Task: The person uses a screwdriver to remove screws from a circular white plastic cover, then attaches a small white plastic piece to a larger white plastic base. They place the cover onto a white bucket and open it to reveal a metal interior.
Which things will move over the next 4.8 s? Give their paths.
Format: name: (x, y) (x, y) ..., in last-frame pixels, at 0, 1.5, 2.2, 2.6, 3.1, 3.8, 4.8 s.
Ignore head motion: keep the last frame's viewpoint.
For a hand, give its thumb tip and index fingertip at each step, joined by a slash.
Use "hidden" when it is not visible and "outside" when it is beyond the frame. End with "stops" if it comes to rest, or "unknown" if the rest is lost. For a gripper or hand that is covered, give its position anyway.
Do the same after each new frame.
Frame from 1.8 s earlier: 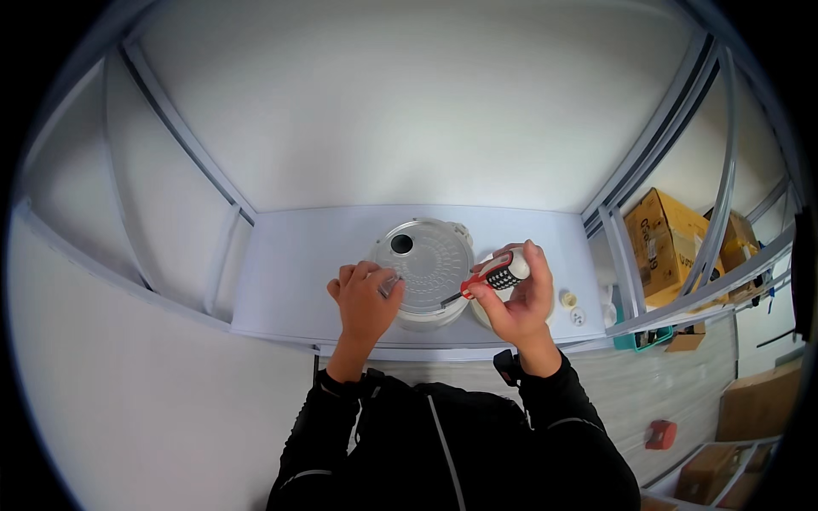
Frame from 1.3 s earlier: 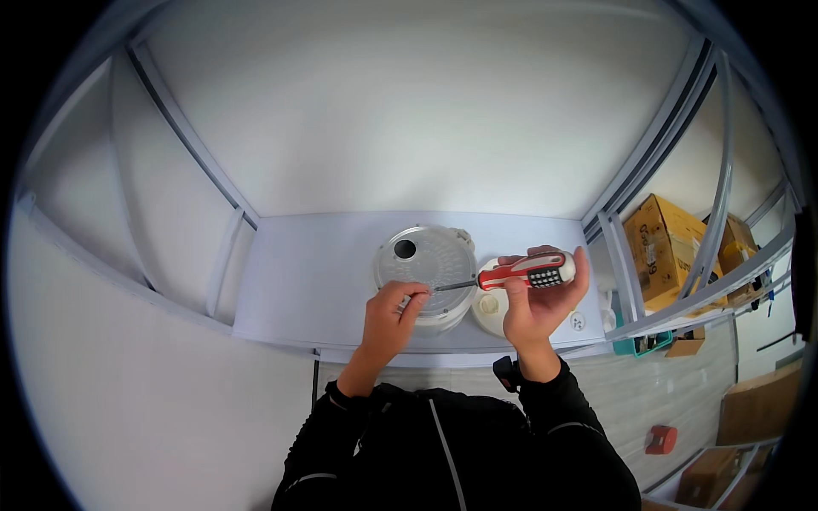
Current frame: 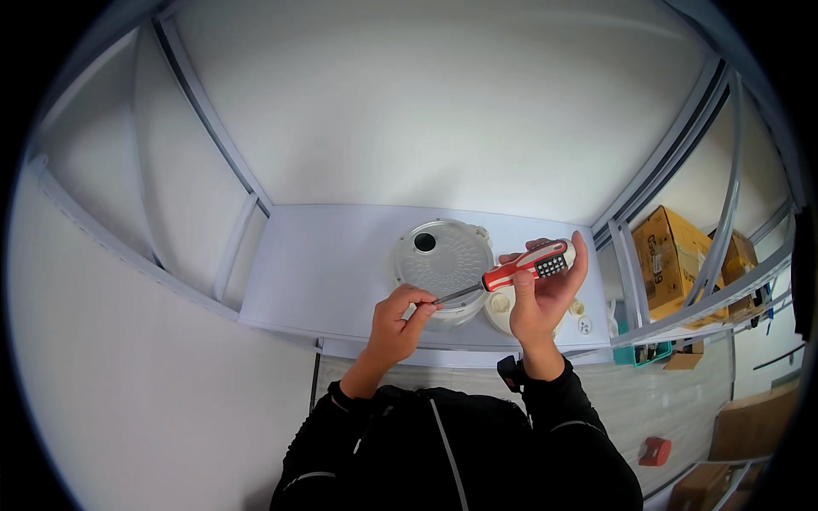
red and white star-patterned screwdriver: (515, 268) (509, 275) (519, 265) (524, 268) (517, 273) (482, 274) (438, 264)
left hand: (427, 305)/(431, 301) (430, 310)/(426, 306) (426, 306)/(412, 262) (426, 311)/(409, 285) (464, 303)/(439, 296) (436, 308)/(434, 296) (434, 304)/(431, 297)
right hand: (515, 272)/(572, 231) (503, 288)/(558, 237) (515, 273)/(567, 232) (526, 275)/(577, 237) (510, 284)/(560, 242) (470, 288)/(510, 242) (425, 286)/(440, 231)

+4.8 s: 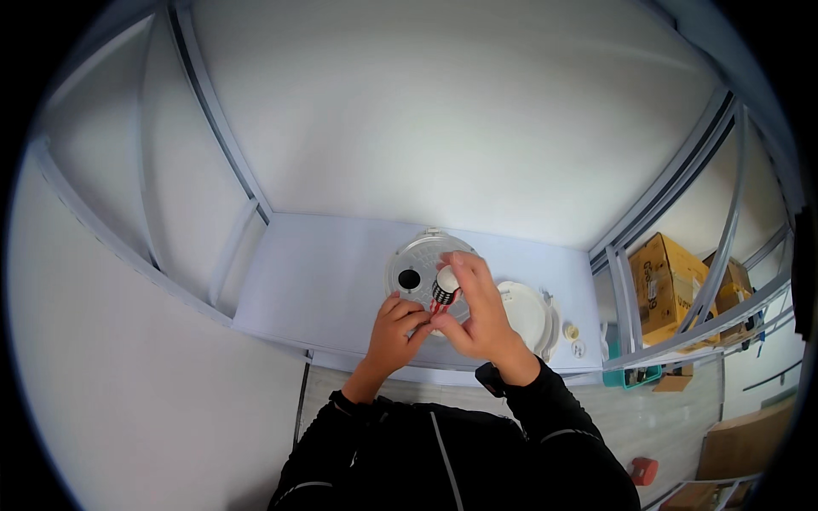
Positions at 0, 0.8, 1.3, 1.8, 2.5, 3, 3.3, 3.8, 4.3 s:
red and white star-patterned screwdriver: (444, 290) (439, 294) (433, 294) (430, 293) (428, 297) (431, 291) (432, 290) (442, 288) (490, 283)
right hand: (429, 310)/(448, 258) (434, 304)/(434, 264) (426, 310)/(427, 268) (417, 311)/(420, 265) (419, 310)/(414, 268) (421, 307)/(419, 267) (419, 308)/(421, 261) (421, 301)/(437, 248) (462, 287)/(498, 248)

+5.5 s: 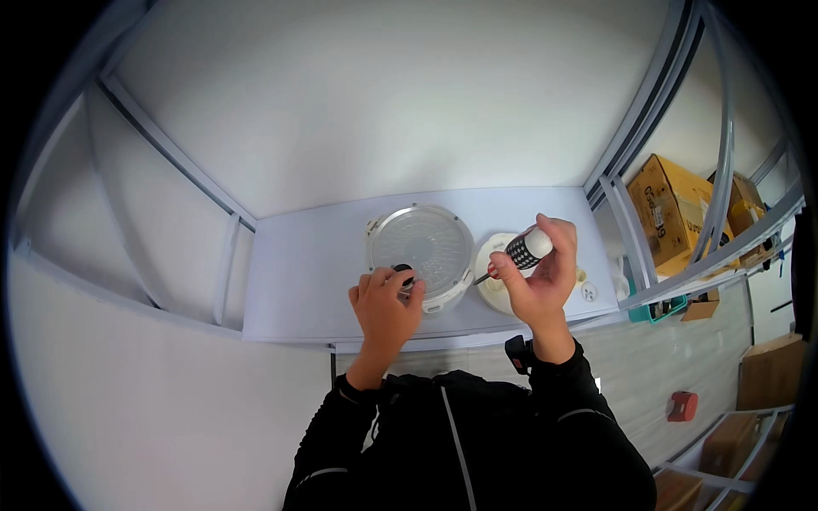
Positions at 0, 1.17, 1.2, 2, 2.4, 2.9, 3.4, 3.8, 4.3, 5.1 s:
red and white star-patterned screwdriver: (520, 252) (475, 273) (474, 273) (470, 277) (471, 263) (483, 260) (442, 262) (432, 263) (431, 261) (407, 273)
left hand: (421, 284)/(414, 278) (391, 301)/(393, 291) (391, 302)/(393, 291) (394, 306)/(392, 297) (401, 309)/(403, 301) (422, 318)/(423, 309) (410, 299)/(406, 286) (410, 301)/(400, 286) (412, 303)/(403, 288) (413, 302)/(406, 284)
right hand: (490, 259)/(532, 219) (466, 286)/(523, 231) (465, 286)/(522, 232) (462, 289)/(514, 236) (472, 270)/(505, 207) (465, 271)/(515, 209) (428, 283)/(461, 212) (419, 286)/(442, 218) (419, 285)/(444, 214) (395, 293)/(400, 239)

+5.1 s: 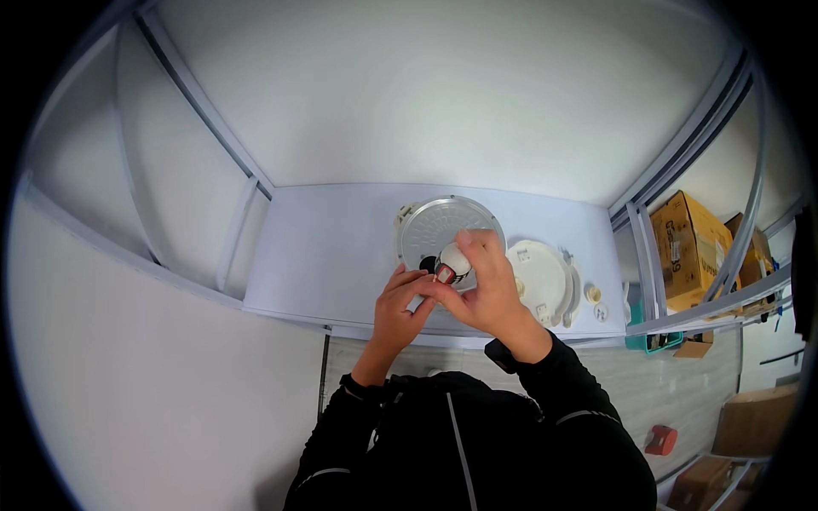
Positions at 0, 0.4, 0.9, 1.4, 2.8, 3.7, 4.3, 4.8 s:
red and white star-patterned screwdriver: (450, 267) (445, 265) (440, 269) (443, 267) (428, 261) (429, 275) (441, 263) (472, 262)
right hand: (429, 285)/(453, 230) (439, 275)/(446, 226) (433, 279)/(438, 237) (434, 277)/(441, 231) (417, 291)/(417, 232) (427, 290)/(415, 250) (427, 279)/(446, 219) (446, 272)/(485, 221)

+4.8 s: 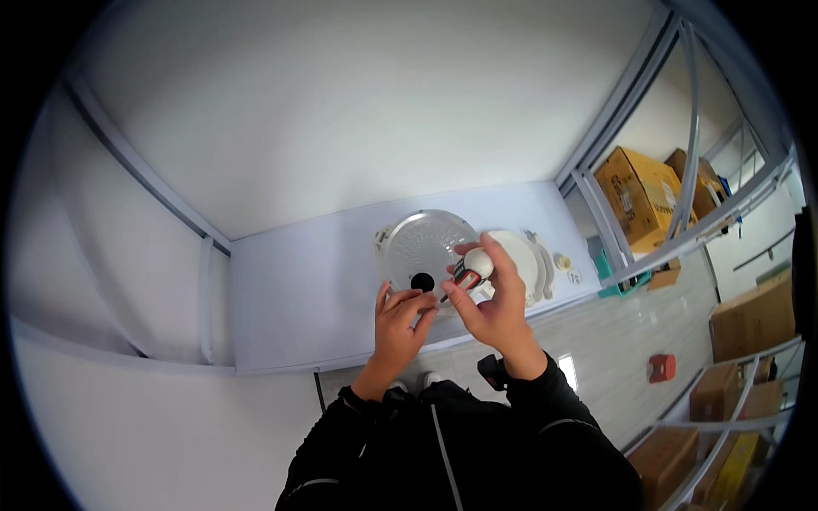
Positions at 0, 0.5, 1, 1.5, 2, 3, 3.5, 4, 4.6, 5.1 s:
red and white star-patterned screwdriver: (470, 272) (498, 290) (493, 304) (494, 322) (516, 334) (498, 321) (489, 308) (480, 309) (473, 309) (471, 294)
round white cover with metal inner plate: (431, 257) (431, 257) (425, 263) (405, 261) stops
left hand: (434, 310)/(431, 298) (415, 306)/(409, 277) (415, 313)/(398, 301) (418, 294)/(409, 285) (410, 281)/(406, 281) (404, 313)/(409, 305) (401, 313)/(406, 304) (395, 310)/(399, 302) (391, 315)/(395, 307) (411, 320)/(414, 291)
right hand: (446, 287)/(475, 233) (470, 297)/(523, 255) (463, 307)/(518, 271) (464, 323)/(517, 292) (486, 332)/(541, 306) (489, 324)/(562, 301) (482, 312)/(553, 281) (470, 315)/(542, 281) (463, 315)/(535, 281) (452, 298)/(514, 260)

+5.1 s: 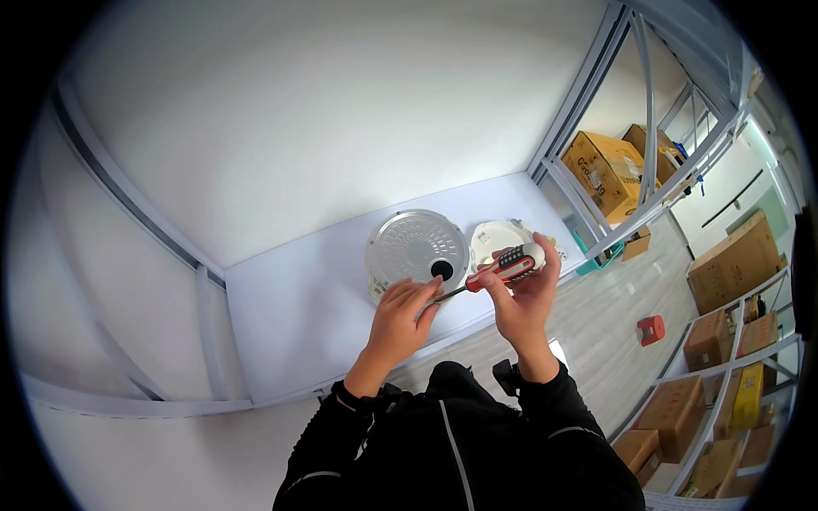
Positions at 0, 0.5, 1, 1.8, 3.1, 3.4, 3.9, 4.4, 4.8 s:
red and white star-patterned screwdriver: (500, 270) (487, 268) (482, 267) (469, 273) (457, 268) stops
right hand: (482, 276)/(531, 234) (462, 278)/(508, 234) (457, 280)/(498, 235) (444, 288)/(483, 241) (442, 282)/(457, 238) (442, 281)/(454, 236) (444, 279)/(459, 235) (448, 282)/(464, 240) (446, 278)/(458, 235)

